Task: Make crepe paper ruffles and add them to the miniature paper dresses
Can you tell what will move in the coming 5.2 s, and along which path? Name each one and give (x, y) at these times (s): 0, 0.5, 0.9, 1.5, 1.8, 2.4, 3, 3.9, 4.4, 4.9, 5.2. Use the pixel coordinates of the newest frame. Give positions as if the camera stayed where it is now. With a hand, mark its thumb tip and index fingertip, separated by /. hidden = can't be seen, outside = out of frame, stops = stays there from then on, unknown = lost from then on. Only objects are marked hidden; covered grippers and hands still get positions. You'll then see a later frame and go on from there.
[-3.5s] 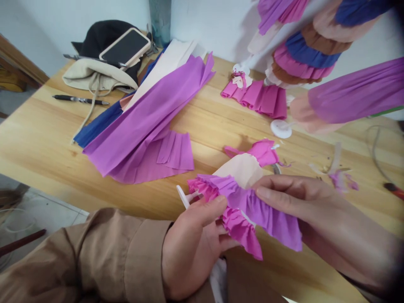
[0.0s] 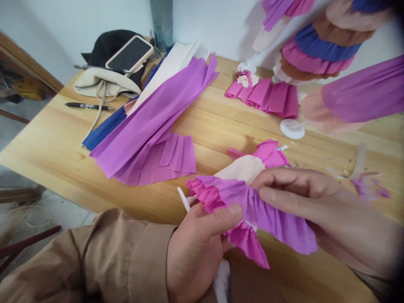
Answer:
pink and cream miniature paper dress on white stand: (237, 178) (237, 183) (238, 183) (244, 189) (245, 190) (242, 192) (240, 188) (241, 182) stops
purple crepe paper ruffle: (268, 215) (258, 237) (260, 239) (248, 229) (250, 235) (289, 235) (261, 228) (259, 233) (239, 209) (237, 217) (247, 223)
left hand: (253, 205)/(248, 175) (245, 202)/(246, 187) (244, 203)/(249, 189) (242, 196)/(263, 190) (251, 208)/(285, 221) (245, 209)/(261, 189) (238, 195)/(253, 178) (257, 205)/(257, 177) (272, 213)/(259, 172) unknown
right hand: (249, 194)/(250, 202) (245, 218)/(249, 227) (252, 223)/(260, 238) (263, 232)/(263, 246) (276, 252)/(262, 255) unknown

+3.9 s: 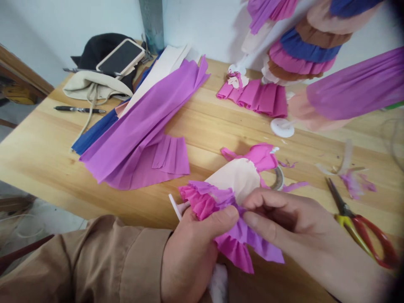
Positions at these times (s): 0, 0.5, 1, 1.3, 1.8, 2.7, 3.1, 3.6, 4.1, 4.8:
pink and cream miniature paper dress on white stand: (231, 183) (232, 182) (232, 183) (232, 184) (233, 186) (236, 188) (235, 186) (236, 187) (238, 182) (241, 182)
purple crepe paper ruffle: (249, 233) (230, 210) (229, 218) (239, 224) (243, 226) (242, 234) (237, 227) (229, 220) (226, 200) (231, 198)
left hand: (245, 205)/(247, 176) (260, 213)/(248, 172) unknown
right hand: (237, 207)/(247, 228) (240, 214)/(259, 233) (235, 212)/(246, 229) (239, 215)/(238, 229) (244, 219)/(236, 219) (229, 213)/(262, 245) (252, 210)/(268, 235) (253, 206)/(262, 222) (253, 213)/(244, 221) (249, 209)/(246, 221)

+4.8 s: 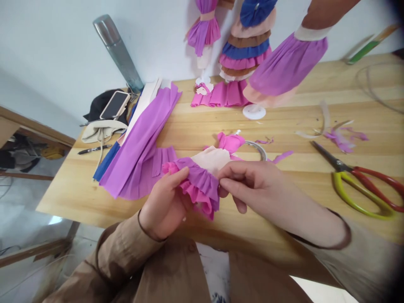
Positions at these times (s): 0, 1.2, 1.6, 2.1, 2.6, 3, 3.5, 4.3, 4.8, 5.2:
pink and cream miniature paper dress on white stand: (208, 166) (206, 165) (205, 165) (206, 166) (206, 166) (204, 169) (215, 177) (207, 154) (210, 124) (214, 117)
purple crepe paper ruffle: (203, 179) (201, 180) (201, 174) (200, 180) (201, 179) (198, 185) (209, 196) (198, 197) (206, 162) (215, 149)
left hand: (191, 167)/(202, 167) (182, 165)/(201, 159) (182, 165)/(196, 164) (182, 166)/(198, 163) (181, 162)/(199, 159) (175, 161)/(203, 157) (181, 170)/(209, 167) (187, 183)/(197, 163) (188, 152)/(201, 141) (202, 146)/(212, 142)

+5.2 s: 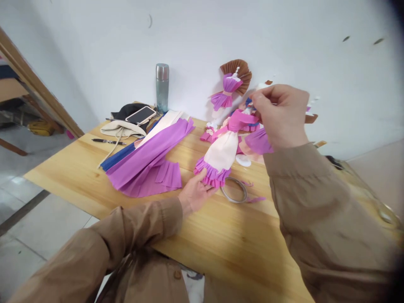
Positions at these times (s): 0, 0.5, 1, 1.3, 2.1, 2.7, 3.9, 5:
pink and cream miniature paper dress on white stand: (223, 151) (227, 151) (231, 154) (222, 153) (223, 156) (228, 155) (211, 182) (214, 181)
purple crepe paper ruffle: (215, 174) (217, 177) (220, 179) (208, 178) (213, 180) (216, 180) (208, 194) (214, 194)
left hand: (206, 168)/(213, 169) (194, 185)/(201, 194) (209, 151)/(212, 140) (193, 147)/(193, 141) (194, 178)/(199, 180) (201, 171)/(207, 172) (207, 182)/(212, 175) (211, 185)/(215, 182)
right hand: (253, 97)/(249, 102) (258, 104)/(251, 103) (260, 108)/(255, 104) (254, 106)/(254, 113) (251, 105)/(247, 114) (256, 103)/(251, 112) (232, 162)/(238, 166) (233, 188)/(232, 196)

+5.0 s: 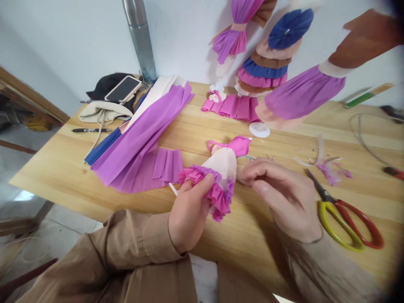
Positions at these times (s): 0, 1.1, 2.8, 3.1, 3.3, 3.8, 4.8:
purple crepe paper ruffle: (220, 187) (219, 184) hidden (225, 197) (226, 197) (228, 198) (225, 192)
left hand: (214, 174)/(221, 171) (232, 196)/(231, 193) unknown
right hand: (248, 178)/(246, 189) (228, 183)/(222, 183) (220, 164)/(223, 174) (218, 156)/(220, 165) (215, 151)/(214, 158) (208, 145)/(208, 152) (223, 163)/(223, 174)

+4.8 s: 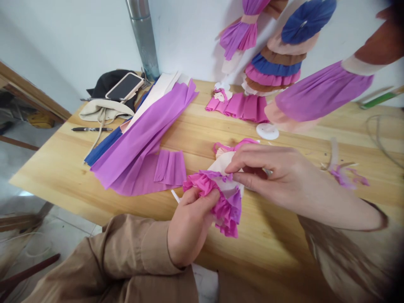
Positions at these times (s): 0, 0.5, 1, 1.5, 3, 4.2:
pink and cream miniature paper dress on white stand: (221, 175) (222, 173) (222, 174) (223, 173) (226, 174) (230, 175)
left hand: (224, 187)/(226, 183) (224, 186)/(228, 184) (224, 186)/(230, 182) (221, 187)/(228, 180) (233, 191)/(228, 187) (230, 195)/(232, 182)
right hand: (230, 169)/(230, 181) (236, 175)/(231, 187) (231, 166)/(231, 179) (238, 176)/(233, 189) (238, 193)/(248, 211) (320, 183)/(312, 183)

